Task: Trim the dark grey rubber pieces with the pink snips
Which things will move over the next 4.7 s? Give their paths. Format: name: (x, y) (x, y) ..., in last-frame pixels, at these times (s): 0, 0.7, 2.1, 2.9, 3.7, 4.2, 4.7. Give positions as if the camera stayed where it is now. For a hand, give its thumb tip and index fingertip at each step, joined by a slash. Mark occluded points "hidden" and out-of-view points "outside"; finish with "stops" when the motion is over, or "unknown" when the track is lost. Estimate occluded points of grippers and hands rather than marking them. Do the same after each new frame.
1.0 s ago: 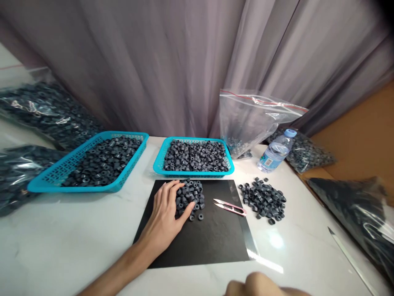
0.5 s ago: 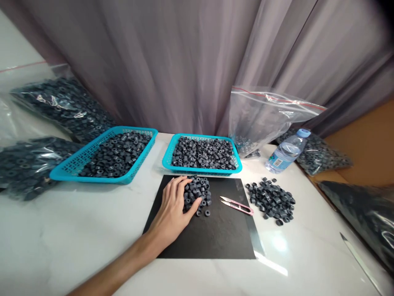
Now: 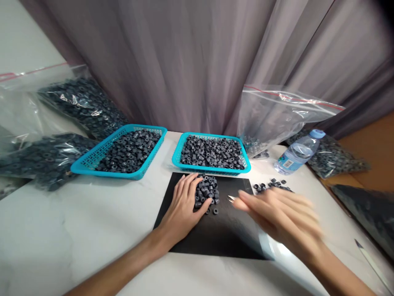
few dark grey rubber pieces: hidden hidden (207, 193) (208, 195) (215, 196) (214, 201) (213, 202)
left hand: (208, 198)/(204, 179) (211, 202)/(210, 184) (203, 194)/(206, 186) (204, 192)/(206, 186) (209, 200)/(211, 193) (212, 205)/(216, 198) (211, 204)/(214, 198)
right hand: (242, 217)/(241, 215) (221, 187)/(218, 187) (218, 201)/(212, 197) (213, 202)/(210, 203) (219, 194)/(216, 200) (216, 199)/(210, 205) (215, 200)/(208, 203)

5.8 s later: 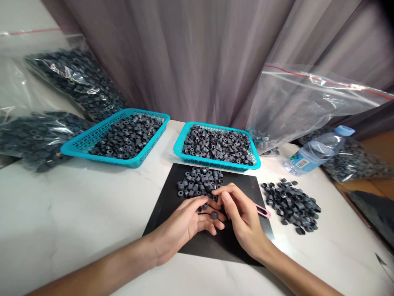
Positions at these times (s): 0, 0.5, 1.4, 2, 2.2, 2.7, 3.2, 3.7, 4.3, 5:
few dark grey rubber pieces: (213, 213) (249, 161) (296, 92) hidden hidden hidden hidden hidden hidden hidden
small handful of dark grey rubber pieces: hidden hidden hidden hidden hidden hidden hidden (217, 198) (223, 199) (215, 207)
left hand: (212, 198)/(218, 204) (203, 184)/(225, 201) (201, 193)/(207, 186) (210, 210)/(210, 205) (210, 209)/(210, 208) (211, 203)/(210, 201) (212, 214)/(209, 214) (215, 192)/(210, 194) (218, 195)/(224, 195) (222, 202)/(225, 201)
right hand: (225, 196)/(213, 196) (209, 211)/(200, 207) (309, 84)/(298, 86) (218, 213)/(218, 207) (223, 212)/(217, 210) (225, 207)/(224, 207) (218, 209)/(210, 206) (226, 203)/(225, 206) (236, 208)/(233, 207) (230, 211)/(221, 200)

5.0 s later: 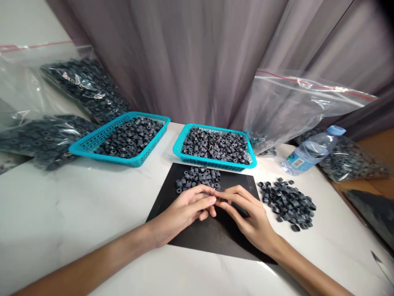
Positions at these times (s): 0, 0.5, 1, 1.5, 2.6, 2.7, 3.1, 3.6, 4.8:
small handful of dark grey rubber pieces: (210, 202) (205, 207) (204, 208) (206, 210) (196, 198) (194, 196) (200, 202) (207, 208) (213, 206)
left hand: (217, 197)/(220, 197) (212, 198)/(222, 198) (209, 194)/(222, 198) (213, 195)/(229, 201) (209, 189)/(214, 194) (207, 188)/(211, 194) (209, 197)/(210, 209) (222, 210)/(218, 216) (218, 211)/(219, 207)
right hand: (224, 207)/(216, 195) (227, 203)/(220, 195) (226, 208)/(219, 201) (229, 206)/(218, 193) (219, 205)/(220, 197) (215, 208)/(217, 197) (221, 205)/(217, 204) (224, 204)/(223, 205) (228, 205)/(228, 202)

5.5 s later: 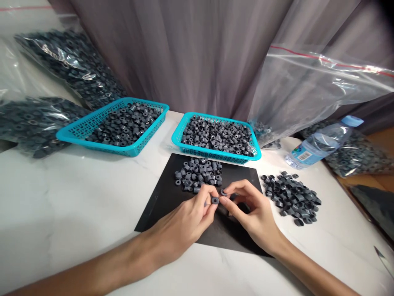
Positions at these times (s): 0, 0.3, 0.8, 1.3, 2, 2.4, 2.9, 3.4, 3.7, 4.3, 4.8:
small handful of dark grey rubber pieces: (215, 200) (216, 201) (217, 202) (213, 201) (202, 208) (203, 209) (205, 208) (206, 207) (207, 207) (210, 205) (209, 203)
left hand: (214, 204)/(215, 203) (215, 206)/(216, 204) (219, 208)/(217, 203) (219, 202)/(216, 203) (213, 193)/(215, 203) (211, 189)/(216, 206) (212, 195)/(217, 203) (211, 193)/(219, 204) (218, 191)/(221, 203) stops
right hand: (222, 199)/(225, 195) (224, 200)/(226, 194) (223, 201)/(225, 193) (227, 195)/(223, 191) (224, 207)/(221, 194) (224, 207)/(211, 198) (227, 195)/(225, 192) (224, 195)/(222, 196) (223, 198)/(221, 194) (223, 199)/(220, 197) (224, 200)/(222, 203)

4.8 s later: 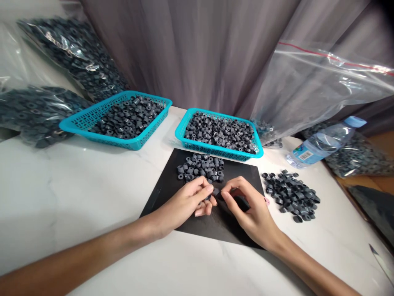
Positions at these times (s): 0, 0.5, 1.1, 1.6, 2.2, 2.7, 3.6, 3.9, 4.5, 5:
small handful of dark grey rubber pieces: (211, 197) (213, 194) (205, 200) (203, 204) (204, 201) (210, 198) (302, 79) (351, 15) hidden hidden
dark grey rubber ring: hidden hidden hidden hidden hidden hidden (164, 169) (164, 169) (166, 173) (169, 177)
left hand: (218, 184)/(212, 198) (217, 184)/(213, 197) (216, 183)/(216, 194) (215, 186)/(218, 197) (210, 180)/(221, 198) (208, 176)/(226, 184) (217, 185)/(224, 184) (224, 193)/(226, 195) (209, 187)/(215, 197) (174, 182)/(170, 179)
right hand: (226, 194)/(223, 197) (223, 196)/(220, 189) (223, 196)/(217, 195) (222, 214)/(209, 195) (232, 193)/(226, 187) (204, 210)/(197, 193) (253, 168)/(239, 167) (365, 2)/(347, 14) (319, 46)/(317, 66) (211, 187)/(205, 185)

